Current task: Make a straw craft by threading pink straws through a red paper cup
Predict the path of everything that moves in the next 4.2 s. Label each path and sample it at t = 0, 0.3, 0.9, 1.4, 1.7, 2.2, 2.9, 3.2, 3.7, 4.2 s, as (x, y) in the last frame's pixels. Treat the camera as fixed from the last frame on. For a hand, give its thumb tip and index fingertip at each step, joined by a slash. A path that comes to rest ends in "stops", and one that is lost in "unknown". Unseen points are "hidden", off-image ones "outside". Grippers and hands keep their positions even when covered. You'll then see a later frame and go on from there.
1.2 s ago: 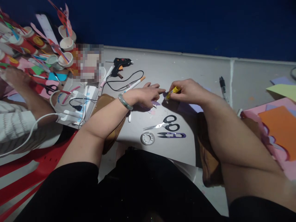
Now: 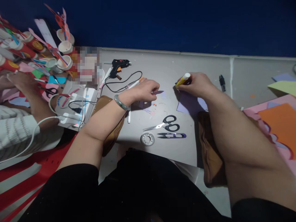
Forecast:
pink paper bunny face: (155, 93) (155, 90) (155, 86) (157, 87) (157, 88) (162, 95) (163, 94) (162, 90) (164, 91) (164, 91)
purple paper ear: hidden hidden hidden hidden (162, 92) (168, 84) (169, 86) (174, 82) stops
left hand: (151, 97)/(152, 96) (151, 94)/(153, 92) (154, 90)/(155, 89) unknown
right hand: (176, 87)/(179, 83) (183, 85)/(188, 84) (164, 91)/(162, 91) (164, 91)/(162, 91) (164, 90)/(164, 90) (163, 85)/(167, 80) (167, 83)/(168, 81) (170, 77)/(176, 72) (173, 74)/(178, 68) (173, 76)/(181, 72)

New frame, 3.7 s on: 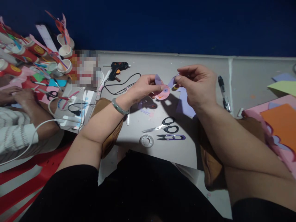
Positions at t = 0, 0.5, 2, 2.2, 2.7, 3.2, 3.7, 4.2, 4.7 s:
pink paper bunny face: (162, 93) (162, 93) (160, 94) (160, 93) (159, 93) (161, 89) (170, 82) (172, 82) (164, 86)
purple paper ear: (172, 82) (170, 83) (168, 84) (167, 84) (169, 83) (170, 78) (173, 96) (178, 94) (176, 73)
left hand: (169, 88)/(162, 87) (170, 90)/(161, 86) (165, 87)/(162, 90) (163, 88)/(161, 91) (162, 87)/(161, 90) (168, 84)/(163, 85) (168, 84)/(166, 72) (169, 86)/(165, 86) (169, 79)/(159, 81)
right hand: (171, 76)/(176, 70) (171, 78)/(179, 74) (166, 82)/(175, 77) (167, 81)/(175, 76) (175, 74)/(178, 70) (160, 87)/(166, 88) (169, 89)/(173, 90) (173, 86)/(178, 86) (166, 82)/(170, 87)

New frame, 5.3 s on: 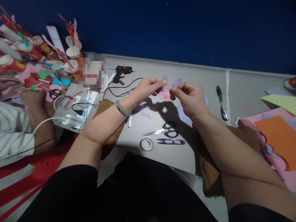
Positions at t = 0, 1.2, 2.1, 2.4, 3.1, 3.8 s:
pink paper bunny face: (166, 93) (164, 95) (163, 96) (161, 97) (162, 97) (156, 103)
purple paper ear: (177, 83) (175, 86) (173, 86) (172, 87) (171, 88) (161, 96)
left hand: (168, 81)/(161, 90) (166, 88)/(160, 93) (164, 89)/(159, 94) (164, 90)/(158, 95) (151, 85)/(152, 84) (140, 98)/(142, 93)
right hand: (168, 87)/(173, 95) (165, 88)/(171, 96) (164, 89)/(168, 95) (162, 88)/(167, 94) (165, 95)/(166, 96) (162, 106)/(161, 103)

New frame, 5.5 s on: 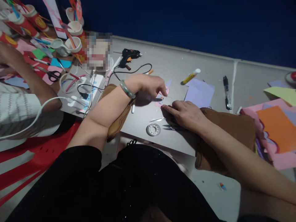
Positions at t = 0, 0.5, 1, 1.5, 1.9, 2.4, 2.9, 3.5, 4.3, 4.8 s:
orange marker cap: (151, 72) (151, 72) (151, 72) (151, 72) (151, 72) (151, 72) (151, 72) (151, 72) (151, 72) (167, 80)
red cap: (142, 86) (142, 86) (142, 86) (142, 86) (142, 86) (142, 86) (142, 86) (157, 85) (177, 79) (177, 79)
left hand: (154, 96)/(165, 98) (147, 101)/(159, 104) (148, 102)/(161, 103) (148, 99)/(149, 102) (150, 98)/(149, 99) (154, 96)/(149, 98) (173, 146)/(166, 151) (171, 150)/(167, 149) (172, 143)/(169, 144) (177, 129)/(177, 131)
right hand: (172, 111)/(163, 106) (167, 110)/(158, 106) (175, 110)/(164, 105) (176, 108)/(166, 103) (178, 108)/(173, 108) (203, 117)/(200, 116) (168, 105)/(164, 104) (140, 102)/(140, 103) (141, 92)/(140, 92) (150, 74)/(148, 74)

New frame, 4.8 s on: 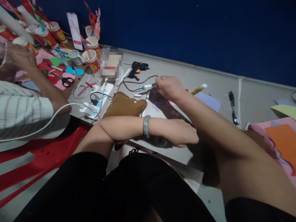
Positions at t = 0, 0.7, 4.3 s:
white marker with blue end: (152, 86) (237, 96) (198, 115)
orange marker cap: (174, 92) (203, 107) (168, 119)
left hand: (185, 142)/(184, 144) (212, 110)/(201, 114) (166, 118)/(166, 119)
right hand: (157, 86)/(155, 85) (220, 103)/(223, 100) (191, 114)/(186, 109)

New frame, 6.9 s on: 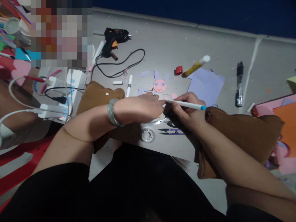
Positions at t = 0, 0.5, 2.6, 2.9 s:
white marker with blue end: (186, 104) (187, 103) (210, 98) (206, 97)
orange marker cap: (160, 116) hidden (162, 109) (166, 98)
left hand: (157, 112)/(157, 113) (156, 113)/(155, 114) (160, 108)/(154, 112) (164, 96)/(164, 98)
right hand: (171, 102)/(176, 103) (174, 102)/(176, 103) (191, 94)/(197, 94) (189, 95)/(194, 97)

